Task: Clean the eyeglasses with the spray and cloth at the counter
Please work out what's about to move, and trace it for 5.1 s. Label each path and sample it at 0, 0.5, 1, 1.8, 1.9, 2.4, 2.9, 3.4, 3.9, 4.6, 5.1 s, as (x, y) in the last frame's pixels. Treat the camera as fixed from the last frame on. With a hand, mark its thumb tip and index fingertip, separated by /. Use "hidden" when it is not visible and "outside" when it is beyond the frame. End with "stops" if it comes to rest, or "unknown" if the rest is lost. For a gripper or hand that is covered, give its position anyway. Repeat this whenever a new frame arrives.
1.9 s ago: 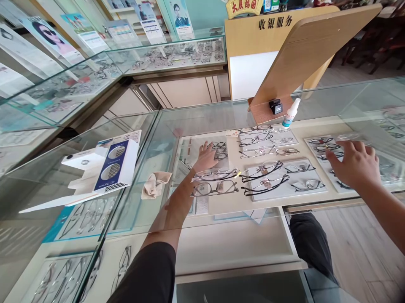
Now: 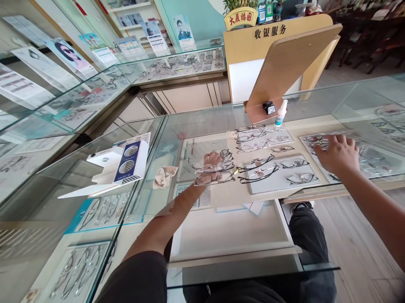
bunch of dark-framed eyeglasses: (224, 159) (237, 235) (218, 154) (220, 147) (220, 147) (220, 148) (221, 148) (220, 149) (217, 147) (217, 147) (215, 151)
left hand: (224, 162)/(223, 157) (228, 250)/(231, 237) (207, 167)/(208, 160) (215, 158)/(215, 151) (215, 158)/(214, 152) (215, 159)/(214, 155) (212, 159)/(210, 157) (215, 159)/(208, 158) (213, 143)/(215, 144) (217, 146)/(216, 144) (213, 148)/(215, 147)

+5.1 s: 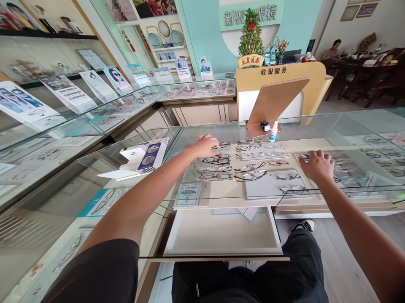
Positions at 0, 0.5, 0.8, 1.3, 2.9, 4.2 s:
thin wire-framed eyeglasses with tag: hidden hidden hidden hidden (205, 187) (187, 158)
left hand: (217, 153)/(218, 153) (217, 151)/(217, 150) (189, 163)/(192, 160) (213, 231)/(209, 238) (210, 179)/(207, 177) (183, 150)/(184, 152)

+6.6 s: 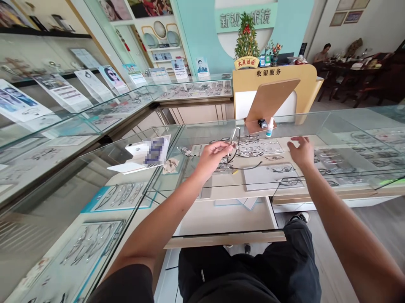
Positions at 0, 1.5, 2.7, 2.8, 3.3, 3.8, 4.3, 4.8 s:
black half-rim eyeglasses: (233, 149) (236, 152) (331, 162) (313, 157) (243, 145) (246, 151) (239, 154) (228, 164)
small white spray bottle: (270, 128) (270, 128) (274, 120) (267, 125) (203, 150) (203, 154) (191, 159) (206, 163)
left hand: (234, 145)/(232, 148) (224, 154)/(225, 156) (278, 122)/(273, 117) (273, 124)/(268, 120) (205, 146)/(210, 139) (202, 149)/(209, 149) (175, 141)/(196, 165) (211, 159)/(209, 167)
right hand: (289, 142)/(290, 140) (223, 162)/(222, 160) (315, 163)/(305, 160) (298, 158)/(289, 160) (229, 148)/(221, 151) (232, 156)/(228, 161) (226, 162)/(222, 167) (217, 172)/(213, 180)

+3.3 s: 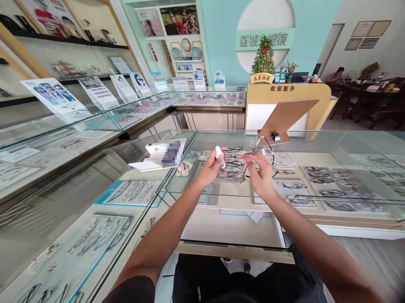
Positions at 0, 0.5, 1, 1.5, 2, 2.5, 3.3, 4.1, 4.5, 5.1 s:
black half-rim eyeglasses: (259, 157) (259, 163) (251, 164) (240, 173) (248, 164) (254, 163) (258, 164) (258, 164) (253, 143) (250, 129)
small white spray bottle: (220, 157) (220, 162) (210, 164) (223, 171) (229, 178) (186, 147) (132, 168) (136, 172) stops
beige cleaning cloth: (184, 168) (184, 168) (184, 168) (184, 168) (184, 168) (184, 168) (184, 168) (186, 169) (187, 164) (238, 133)
left hand: (224, 154)/(227, 148) (221, 157)/(226, 158) (198, 146)/(213, 171) (230, 167)/(225, 175) (239, 180)/(230, 180) (194, 148)/(192, 148) (145, 170)/(138, 170) (184, 175)/(186, 167) (187, 162)/(185, 162) (237, 127)/(236, 129)
right hand: (248, 159)/(240, 161) (249, 167)/(243, 171) (242, 172)/(237, 177) (234, 180)/(228, 188) (245, 168)/(238, 173) (255, 161)/(248, 168) (261, 162)/(255, 169) (262, 161)/(255, 167) (253, 142)/(247, 148) (251, 127)/(246, 134)

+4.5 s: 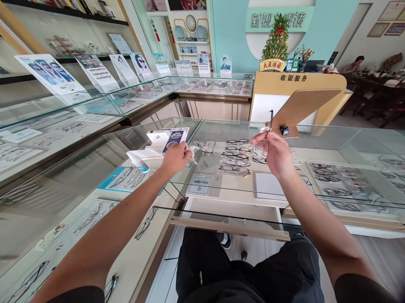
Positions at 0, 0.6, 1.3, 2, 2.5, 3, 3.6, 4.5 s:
black half-rim eyeglasses: (266, 136) (262, 120) (263, 123) (264, 122) (265, 122) (258, 124) stops
beige cleaning cloth: (190, 154) (248, 120) (249, 123) (252, 129) (256, 131) (255, 136) (251, 133) (252, 133)
left hand: (190, 152)/(188, 152) (246, 117)/(245, 120) unknown
right hand: (267, 134)/(259, 141) (264, 117)/(257, 125) (263, 123)/(257, 128) (263, 124)/(257, 129) (261, 125)/(253, 128) (257, 128)/(250, 127) (255, 130)/(246, 126) (258, 127)/(252, 127)

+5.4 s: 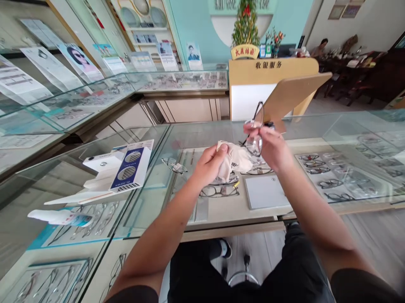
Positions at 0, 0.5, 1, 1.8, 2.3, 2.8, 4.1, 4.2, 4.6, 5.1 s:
black half-rim eyeglasses: (256, 129) (255, 126) (254, 127) (241, 136) (233, 148) (233, 148) (231, 153) (230, 154) (231, 151) (243, 139)
beige cleaning cloth: (234, 159) (251, 191) (250, 202) (218, 147) (220, 152) (220, 154) (224, 162) (223, 162) (227, 158) (206, 149)
left hand: (228, 143)/(227, 157) (255, 191)/(240, 199) (252, 201)/(239, 208) (210, 131)/(216, 141) (215, 134)/(225, 137) (224, 140)/(227, 141) (233, 150)/(227, 151) (227, 143)/(223, 152) (233, 155)/(231, 145) (199, 127)/(208, 135)
right hand: (259, 128)/(251, 136) (259, 123)/(250, 132) (257, 126)/(250, 133) (245, 142)/(242, 151) (232, 156)/(231, 165) (231, 156)/(230, 164) (231, 157)/(232, 169) (231, 159)/(231, 171) (234, 155)/(234, 168) (248, 142)/(247, 157)

